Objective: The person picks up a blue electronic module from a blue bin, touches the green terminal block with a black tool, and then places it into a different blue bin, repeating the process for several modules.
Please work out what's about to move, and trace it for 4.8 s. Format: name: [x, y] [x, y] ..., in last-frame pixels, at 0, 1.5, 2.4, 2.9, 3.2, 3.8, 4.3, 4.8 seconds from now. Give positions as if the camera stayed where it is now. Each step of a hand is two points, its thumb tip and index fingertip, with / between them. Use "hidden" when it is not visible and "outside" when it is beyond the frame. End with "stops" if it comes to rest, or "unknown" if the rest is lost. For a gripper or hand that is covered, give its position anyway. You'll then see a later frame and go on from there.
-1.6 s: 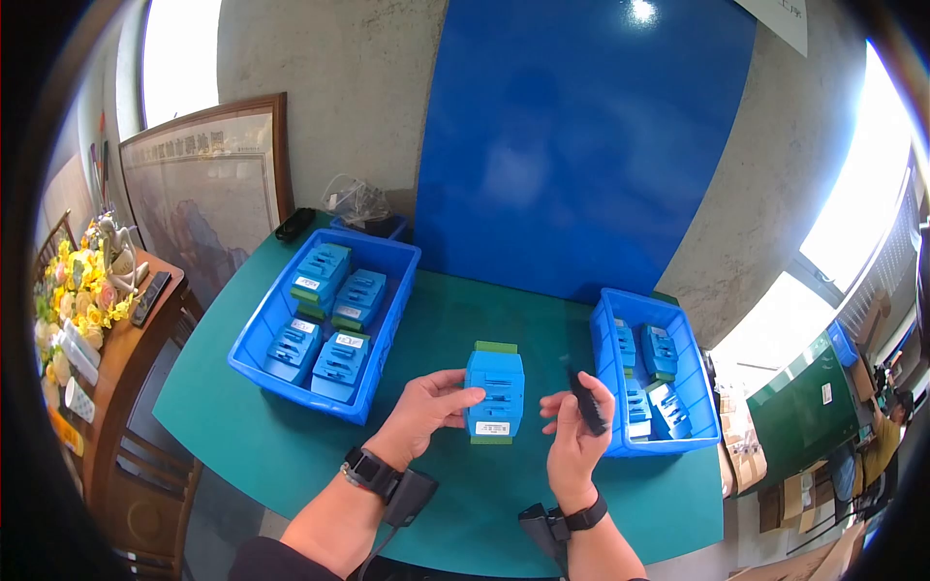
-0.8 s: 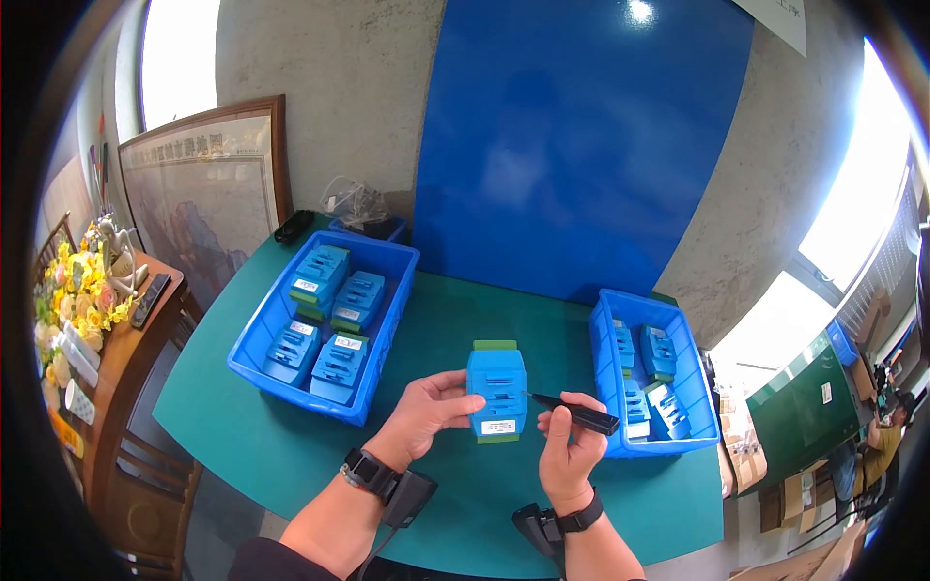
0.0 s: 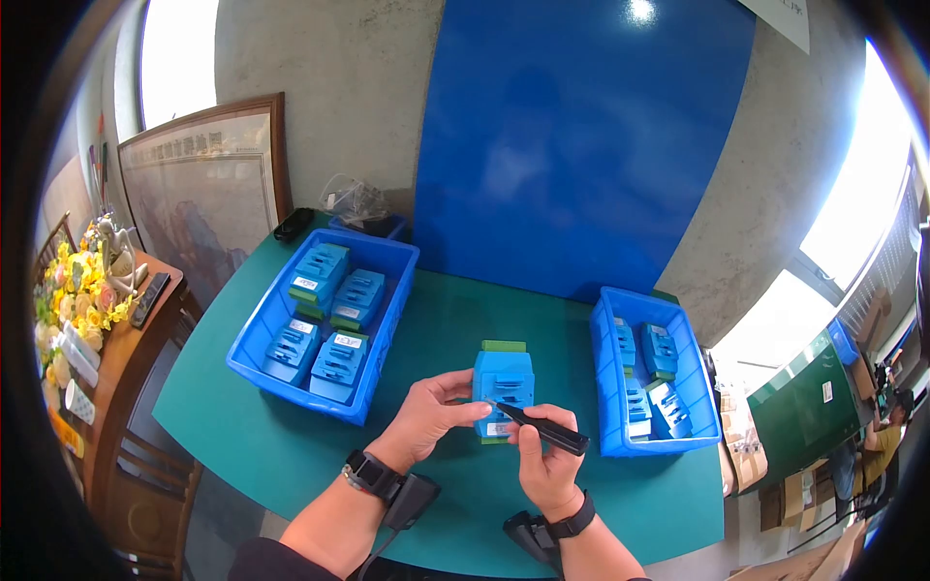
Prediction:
black pen-shaped tester tool: [543, 427] [576, 398] [570, 388] hidden hidden hidden [557, 395] [563, 401]
blue module with green terminals: [504, 389] [456, 332] [372, 294] stops
blue module with green terminals: [638, 411] [638, 411] [638, 411] [638, 411] [634, 411] [627, 363] [492, 390] [482, 378]
left hand: [489, 409]/[487, 374] [431, 343]/[431, 310] [368, 289]/[350, 274] [656, 406]/[651, 386] [632, 400]/[633, 384] [616, 352]/[608, 338] [486, 376]/[465, 354] [477, 360]/[477, 363]
right hand: [519, 429]/[529, 412] [579, 389]/[570, 387] [565, 380]/[560, 380] [543, 392]/[558, 379] [526, 398]/[546, 379] [555, 386]/[556, 377] [522, 398]/[544, 377] [542, 396]/[556, 377]

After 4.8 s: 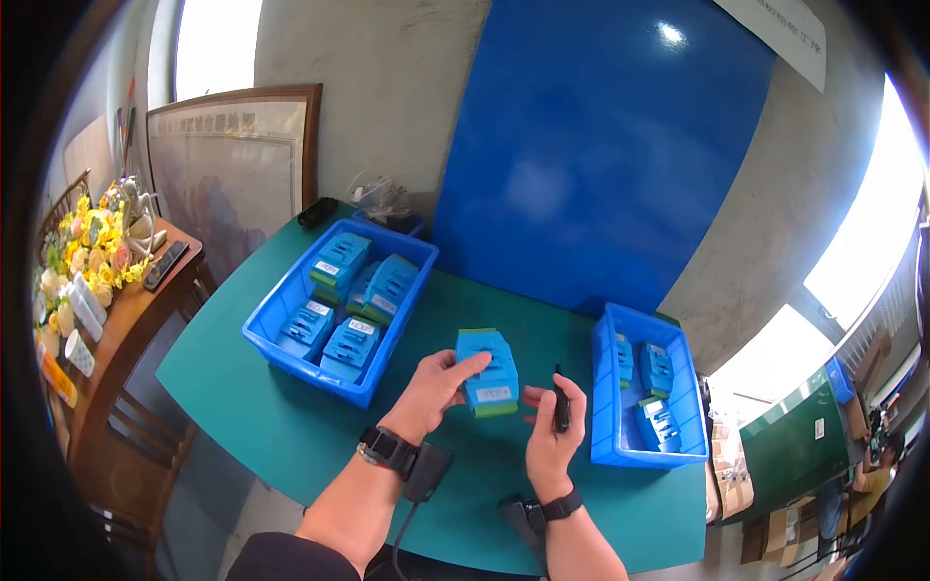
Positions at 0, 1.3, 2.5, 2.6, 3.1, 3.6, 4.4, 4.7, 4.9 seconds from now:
black pen-shaped tester tool: [561, 401] [516, 445] [515, 449] [534, 442] [526, 444] [510, 443] [523, 443] [528, 440] [565, 423]
blue module with green terminals: [487, 372] [472, 365] [475, 365] [476, 361] [459, 354] [471, 357] [469, 357] [473, 359] [480, 367]
left hand: [484, 353]/[484, 359] [459, 340]/[467, 345] [460, 343]/[471, 347] [460, 343]/[475, 346] [429, 325]/[478, 339] [444, 328]/[488, 335] [438, 323]/[486, 331] [445, 326]/[490, 335] [462, 341]/[494, 344]
right hand: [542, 394]/[556, 378] [508, 440]/[511, 430] [501, 444]/[506, 435] [522, 437]/[528, 427] [505, 433]/[513, 433] [492, 437]/[500, 428] [509, 429]/[514, 432] [518, 424]/[523, 430] [565, 417]/[565, 409]

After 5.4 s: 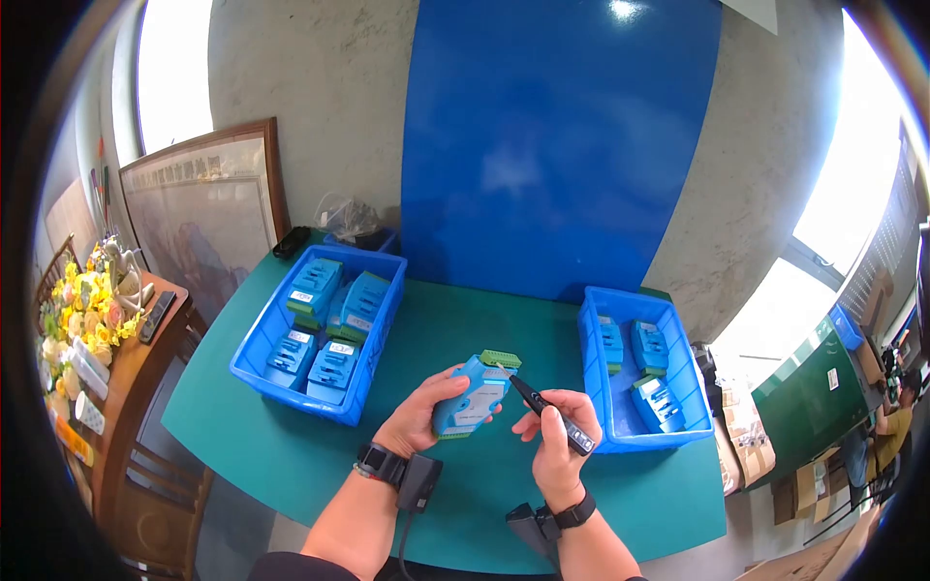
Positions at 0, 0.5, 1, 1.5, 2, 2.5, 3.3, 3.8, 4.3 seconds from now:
black pen-shaped tester tool: [554, 415] [564, 408] [564, 410] [536, 402] [540, 401] [539, 401] hidden hidden [558, 391]
blue module with green terminals: [477, 395] [475, 391] [473, 387] [446, 383] [323, 312] [297, 351] stops
blue module with green terminals: [657, 405] [657, 405] [657, 405] [657, 405] [657, 405] [657, 405] [668, 411] [674, 350] [525, 370]
right hand: [548, 406]/[545, 396] [568, 398]/[561, 393] [566, 404]/[562, 397] [523, 393]/[528, 381] [522, 390]/[521, 393] [523, 387]/[521, 392] [532, 377]/[529, 386] [522, 392]/[534, 376] [532, 380]/[549, 373]

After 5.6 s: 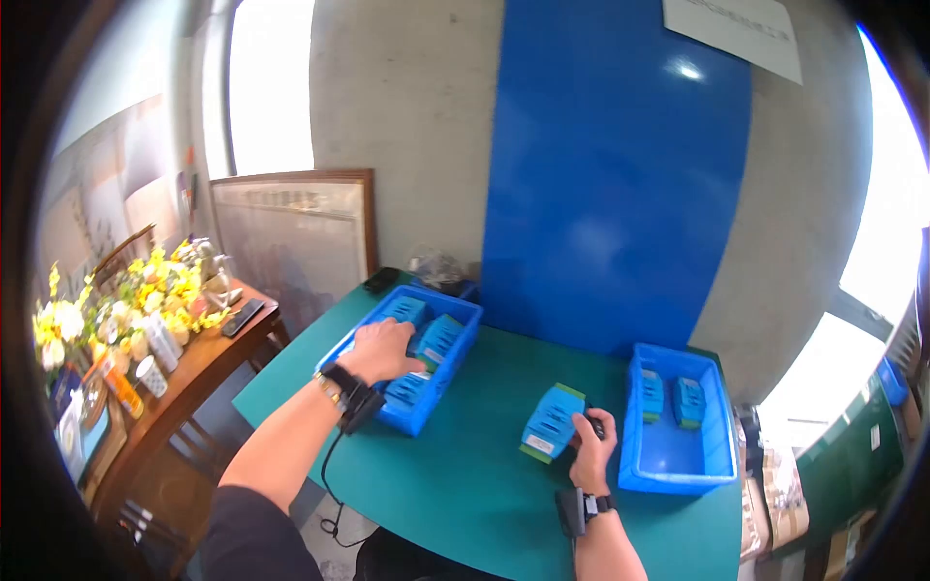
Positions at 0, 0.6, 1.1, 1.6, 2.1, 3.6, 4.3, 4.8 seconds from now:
black pen-shaped tester tool: [596, 426] [598, 420] [545, 446] [544, 447] [539, 450] [521, 459] [530, 456] [538, 454]
blue module with green terminals: [552, 423] [526, 410] [498, 400] stops
left hand: [423, 370]/[406, 338] [515, 392]/[530, 398] [476, 374]/[492, 383] stops
right hand: [575, 417]/[588, 414] [585, 406]/[593, 401] [540, 448]/[537, 433] [538, 446]/[537, 434] [533, 451]/[532, 436] [518, 466]/[508, 447] [527, 462]/[519, 443] [536, 460]/[528, 442]

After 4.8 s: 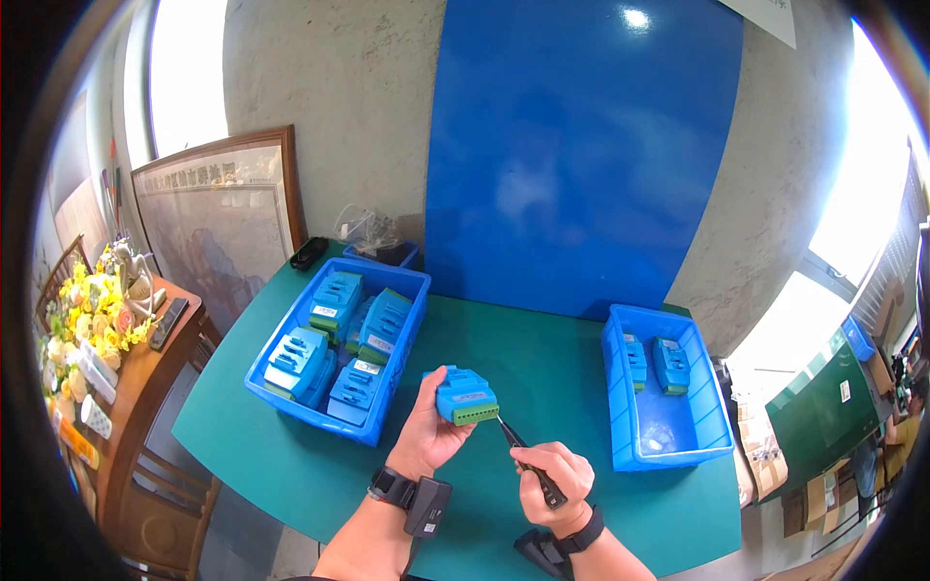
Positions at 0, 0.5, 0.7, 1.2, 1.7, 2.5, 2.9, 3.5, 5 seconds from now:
black pen-shaped tester tool: [533, 465] [564, 433] [565, 439] [569, 450] [562, 456] [568, 461] [567, 432] [568, 442] [564, 460]
blue module with green terminals: [466, 397] [473, 379] [481, 376] [501, 403] [497, 409] [499, 412] [509, 426] [523, 424] [482, 392]
left hand: [437, 367]/[458, 376] [461, 382]/[468, 369] [477, 392]/[476, 371] [510, 427]/[507, 389] [511, 440]/[493, 401] [512, 440]/[495, 402] [514, 458]/[509, 409] [492, 396]/[526, 413] [481, 435]/[475, 363]
right hand: [531, 471]/[520, 453] [553, 436]/[566, 422] [551, 438]/[569, 429] [551, 447]/[579, 441] [538, 450]/[557, 440] [548, 453]/[563, 445] [523, 441]/[555, 419] [527, 438]/[558, 435] [563, 436]/[538, 444]

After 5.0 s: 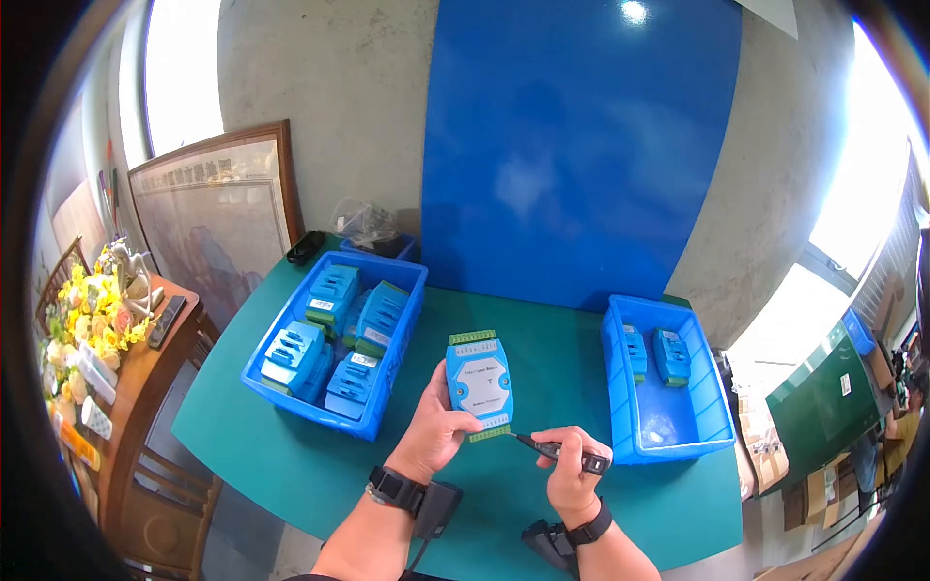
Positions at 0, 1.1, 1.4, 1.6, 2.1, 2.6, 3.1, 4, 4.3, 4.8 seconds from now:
black pen-shaped tester tool: [564, 453] [533, 471] [572, 447] [575, 436] [569, 434] [561, 439] [582, 414] [580, 412] [574, 410] [561, 411]
blue module with green terminals: [480, 385] [488, 392] [494, 401] [507, 410] [509, 414] [513, 416] [488, 398] hidden hidden hidden
left hand: [479, 428]/[473, 356] [482, 435]/[480, 361] [486, 442]/[493, 368] [493, 451]/[506, 379] [495, 453]/[509, 381] [498, 456]/[515, 385] [457, 392]/[499, 368] [372, 372]/[356, 324] [577, 314]/[553, 278] [636, 363]/[636, 340]
right hand: [563, 429]/[538, 437] [519, 452]/[506, 454] [569, 432]/[562, 426] [563, 426]/[569, 418] [554, 422]/[562, 413] [546, 429]/[554, 420] [576, 405]/[581, 397] [576, 394]/[574, 393] [567, 392]/[566, 392] [551, 400]/[556, 390]

